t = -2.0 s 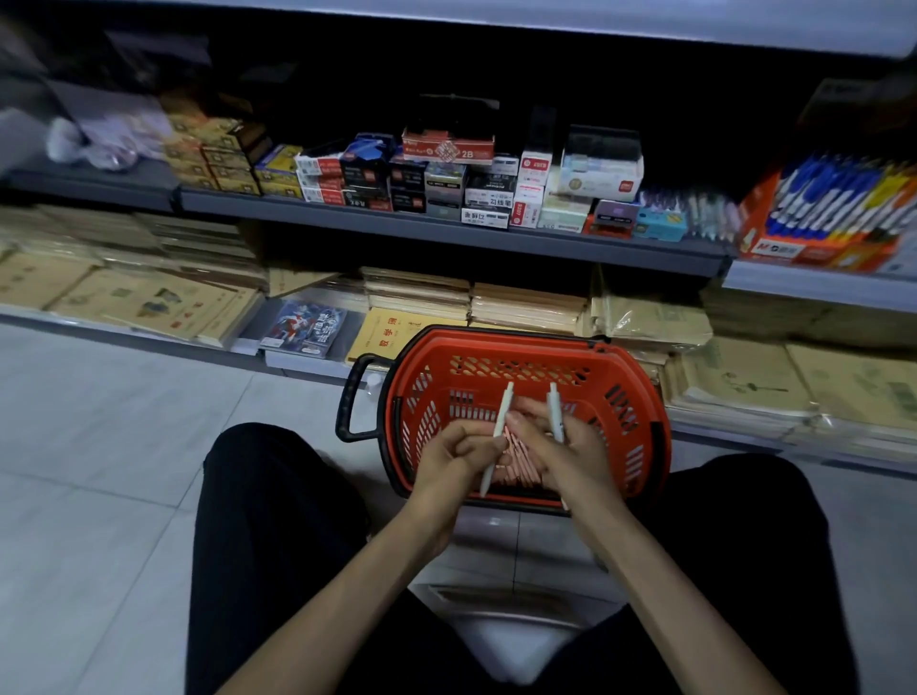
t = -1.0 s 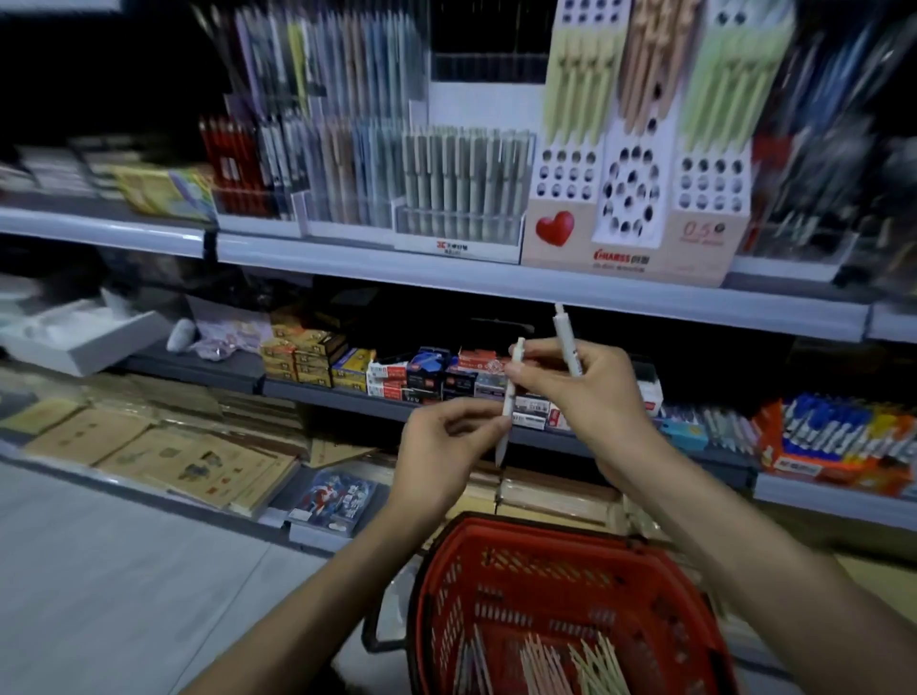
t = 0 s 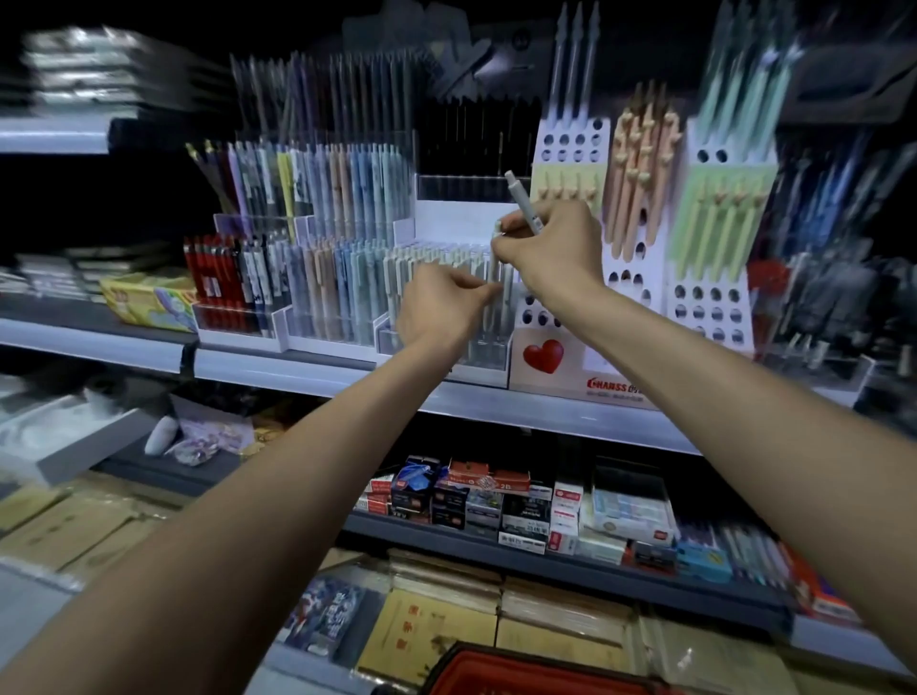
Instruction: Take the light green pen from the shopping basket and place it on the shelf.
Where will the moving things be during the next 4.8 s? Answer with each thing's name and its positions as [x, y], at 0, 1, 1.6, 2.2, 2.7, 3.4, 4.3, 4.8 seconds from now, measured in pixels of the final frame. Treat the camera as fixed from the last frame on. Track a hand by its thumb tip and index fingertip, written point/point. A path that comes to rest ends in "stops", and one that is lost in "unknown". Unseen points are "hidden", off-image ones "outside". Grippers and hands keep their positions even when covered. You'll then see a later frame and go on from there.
pale green click pen: [506, 281] [489, 297] hidden hidden hidden hidden hidden hidden
pale green click pen: [526, 206] [508, 245] [527, 286] [554, 341] [541, 336] [508, 268] [511, 268] [507, 285]
left hand: [500, 280]/[491, 294] [487, 315]/[481, 338] [502, 350]/[484, 371] [554, 370]/[545, 364] [555, 352]/[551, 360] [508, 291]/[511, 299] [513, 280]/[510, 303] [503, 309]/[502, 327]
right hand: [501, 242]/[499, 232] [501, 271]/[499, 273] [538, 276]/[537, 302] [551, 307]/[525, 302] [530, 297]/[527, 290] [499, 231]/[510, 220] [503, 237]/[513, 227] [500, 261]/[512, 252]

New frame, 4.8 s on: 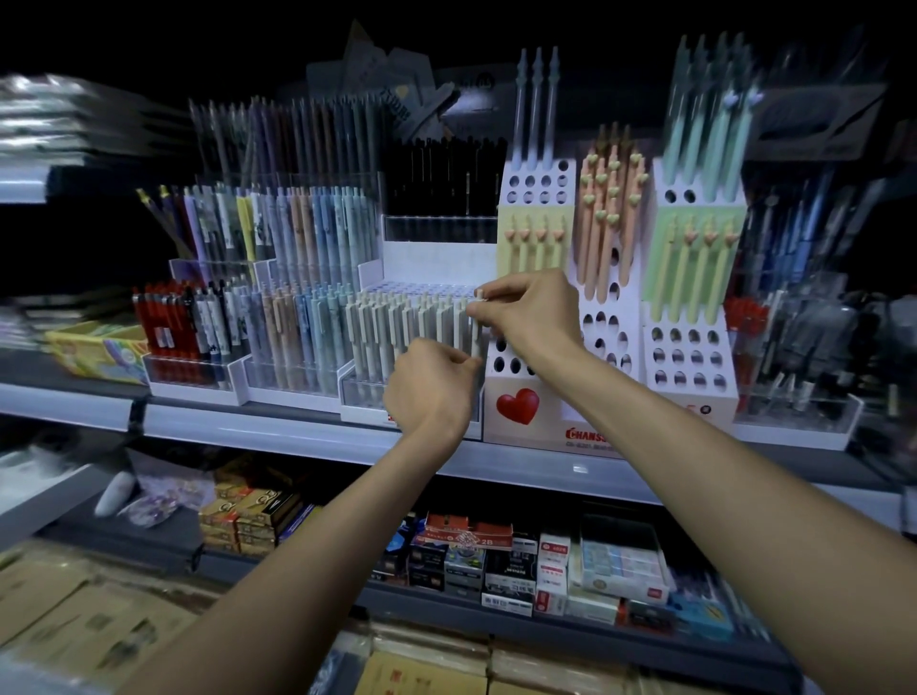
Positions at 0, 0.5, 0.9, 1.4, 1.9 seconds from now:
left hand: [473, 357]/[473, 375] [476, 353]/[472, 376] [471, 364]/[466, 386] [455, 390]/[447, 386] [445, 511]/[406, 400]
right hand: [468, 306]/[480, 297] [466, 319]/[480, 309] [467, 322]/[480, 310] [489, 324]/[511, 305] [504, 486]/[565, 360]

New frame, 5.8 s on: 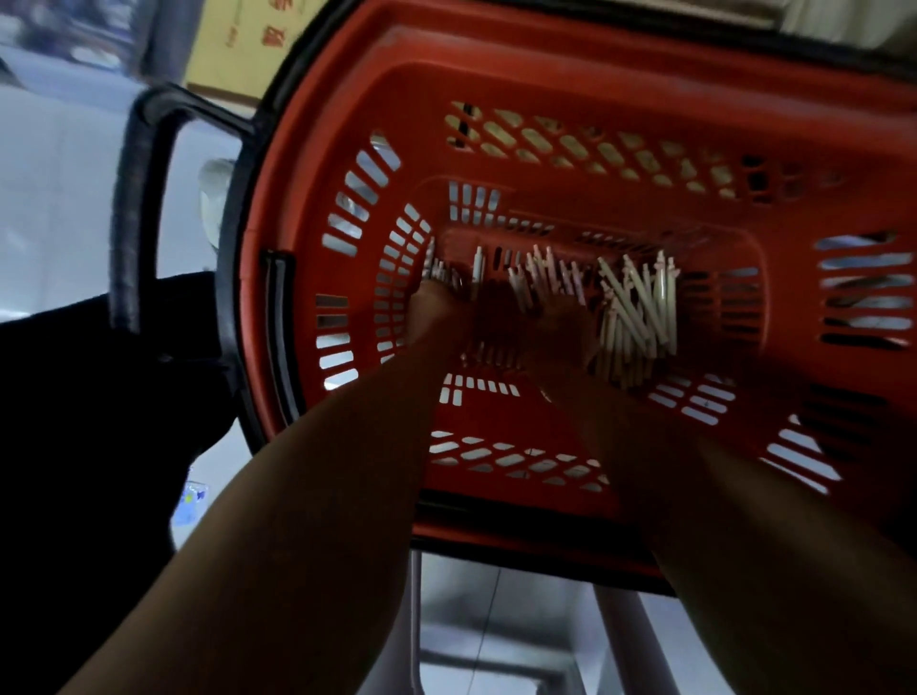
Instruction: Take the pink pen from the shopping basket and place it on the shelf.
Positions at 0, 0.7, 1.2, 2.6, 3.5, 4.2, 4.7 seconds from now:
pale green click pen: [477, 272] [502, 276] hidden hidden hidden hidden hidden
pale green click pen: [517, 291] [613, 284] hidden hidden hidden hidden hidden
left hand: [470, 293]/[467, 289] [485, 295]/[478, 323] unknown
right hand: [523, 298]/[540, 308] [589, 289]/[607, 303] unknown

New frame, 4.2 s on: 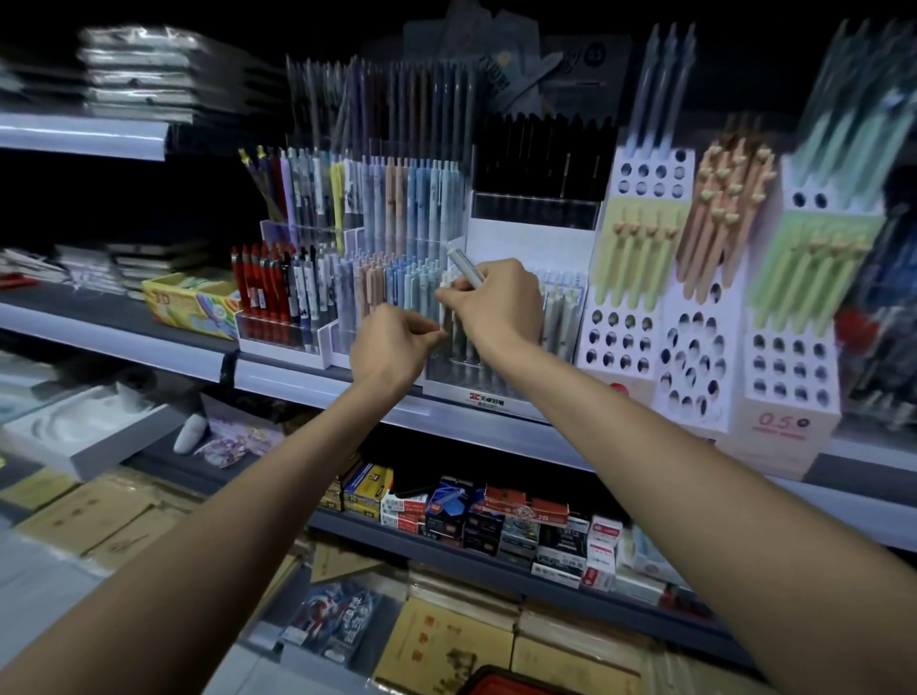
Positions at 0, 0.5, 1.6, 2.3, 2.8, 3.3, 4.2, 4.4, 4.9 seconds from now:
pale green click pen: [468, 271] [457, 262] [483, 311] [485, 354] [470, 338] [461, 299] [452, 319] stops
left hand: [443, 331]/[439, 333] [441, 324]/[438, 329] [425, 348]/[418, 359] [494, 378]/[477, 385] [475, 359]/[472, 361] [462, 310]/[458, 318] [449, 342]/[448, 371] [450, 342]/[449, 364] [452, 343]/[448, 363]
right hand: [439, 285]/[457, 299] [436, 280]/[456, 293] [458, 314]/[474, 330] [469, 334]/[477, 320] [463, 301]/[474, 295] [455, 262]/[467, 265] [444, 286]/[455, 291] [444, 289]/[455, 293] [446, 290]/[465, 302]

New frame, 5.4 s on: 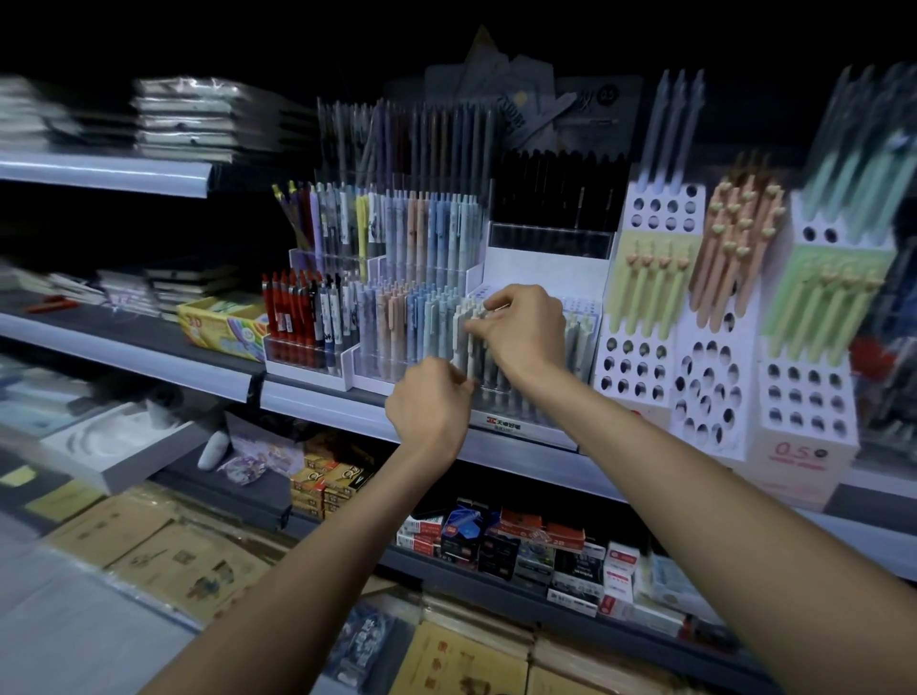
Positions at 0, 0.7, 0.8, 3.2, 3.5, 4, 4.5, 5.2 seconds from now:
left hand: [469, 378]/[461, 390] [518, 508]/[457, 382] [535, 564]/[470, 412] unknown
right hand: [465, 320]/[486, 311] [542, 469]/[596, 369] [559, 539]/[628, 397] unknown

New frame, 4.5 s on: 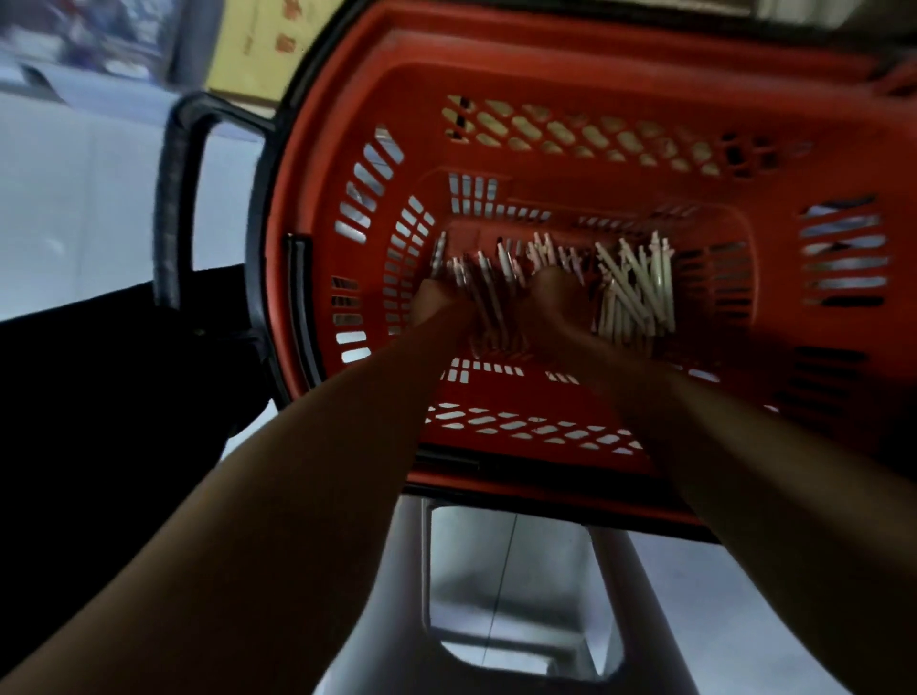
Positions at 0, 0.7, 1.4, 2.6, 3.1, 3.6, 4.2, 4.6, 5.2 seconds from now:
pale green click pen: hidden [517, 369] [621, 543] hidden hidden hidden hidden hidden hidden
pale green click pen: hidden [686, 378] [793, 521] hidden hidden hidden hidden hidden hidden
left hand: [477, 298]/[469, 294] [525, 378]/[556, 365] [588, 562]/[605, 622] unknown
right hand: [528, 281]/[533, 288] [669, 395]/[692, 417] [754, 554]/[802, 561] unknown

